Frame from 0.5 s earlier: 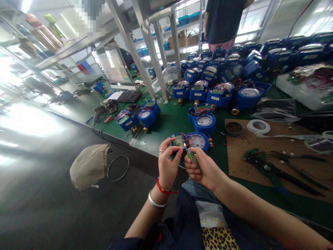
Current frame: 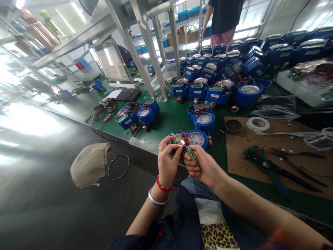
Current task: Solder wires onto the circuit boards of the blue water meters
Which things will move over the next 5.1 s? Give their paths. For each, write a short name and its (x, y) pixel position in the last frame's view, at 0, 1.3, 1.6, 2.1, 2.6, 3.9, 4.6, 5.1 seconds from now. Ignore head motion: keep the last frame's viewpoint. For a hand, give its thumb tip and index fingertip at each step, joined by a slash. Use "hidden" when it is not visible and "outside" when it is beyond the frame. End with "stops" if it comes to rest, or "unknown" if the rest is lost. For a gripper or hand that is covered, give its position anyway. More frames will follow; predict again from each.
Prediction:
green lighter: (193, 158) (198, 142) (196, 143) (196, 145) (193, 144) (211, 139) (213, 152) (210, 156)
blue water meter with open circuit board: (190, 142) (188, 141) (187, 140) (187, 141) (187, 141) (187, 143) (188, 146) (185, 148)
left hand: (180, 148)/(181, 148) (181, 148)/(181, 147) (189, 146)/(188, 142) (185, 143)/(186, 146) (183, 142)/(185, 145) (170, 154)/(171, 147) (168, 149)/(170, 143) (166, 148)/(170, 142)
right hand: (189, 148)/(189, 159) (192, 145)/(191, 145) (190, 145)/(193, 150) (191, 146)/(191, 148) (188, 144)/(190, 147) (203, 138)/(205, 139) (201, 152)/(209, 153) (198, 156)/(208, 155)

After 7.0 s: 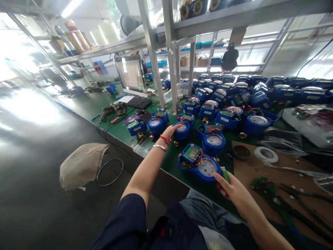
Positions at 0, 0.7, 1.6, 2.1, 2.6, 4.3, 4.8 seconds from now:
green lighter: (225, 175) (226, 174) (193, 143) (255, 190) (272, 197) hidden hidden
blue water meter with open circuit board: (200, 163) (200, 163) (177, 131) stops
blue water meter with open circuit board: (183, 126) (166, 145) (160, 179) (214, 186) (233, 187) hidden hidden
left hand: (183, 123)/(183, 127) (163, 145)/(164, 145) (155, 179)/(158, 176) (211, 186)/(210, 175) (232, 187)/(224, 176) (176, 132)/(174, 133) (177, 130)/(174, 130)
right hand: (214, 173)/(217, 180) (215, 172)/(215, 177) (186, 141)/(188, 144) (241, 183)/(241, 178) (259, 191)/(255, 183) unknown

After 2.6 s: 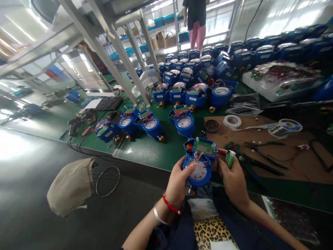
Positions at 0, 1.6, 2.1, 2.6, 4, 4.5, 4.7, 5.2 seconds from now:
green lighter: (230, 159) hidden hidden (228, 163) hidden hidden hidden (251, 166)
blue water meter with open circuit board: (149, 124) (147, 124) (148, 125) (150, 121) hidden (169, 101) stops
blue water meter with open circuit board: (199, 162) hidden hidden (203, 160) (207, 148) stops
left hand: (195, 164)/(193, 155) (144, 127)/(144, 127) (146, 124)/(146, 125) (148, 122)/(151, 122) unknown

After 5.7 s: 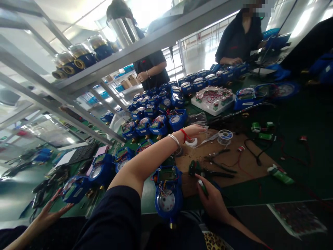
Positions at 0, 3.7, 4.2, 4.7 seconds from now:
green lighter: (203, 188) hidden (195, 194) (157, 199)
blue water meter with open circuit board: (100, 169) (101, 186) (101, 196) (111, 197)
left hand: (205, 125)/(204, 125) (92, 192)/(96, 188) (89, 203)/(93, 200) (98, 205)/(106, 202)

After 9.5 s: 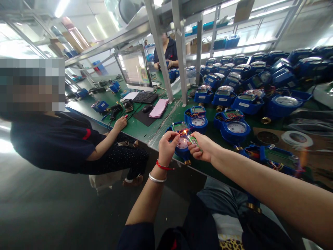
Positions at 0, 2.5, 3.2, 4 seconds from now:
green lighter: (193, 141) (256, 128) (309, 133) (313, 189)
blue water meter with open circuit board: (268, 162) (268, 162) (268, 162) (305, 173)
blue water meter with open circuit board: (181, 140) (175, 134) (168, 119) (168, 117)
left hand: (179, 136)/(179, 136) (173, 133)/(170, 132) (165, 116)/(167, 116) (269, 169)/(259, 163)
right hand: (190, 137)/(191, 143) (242, 118)/(234, 106) (292, 130)/(281, 127) (294, 180)/(288, 176)

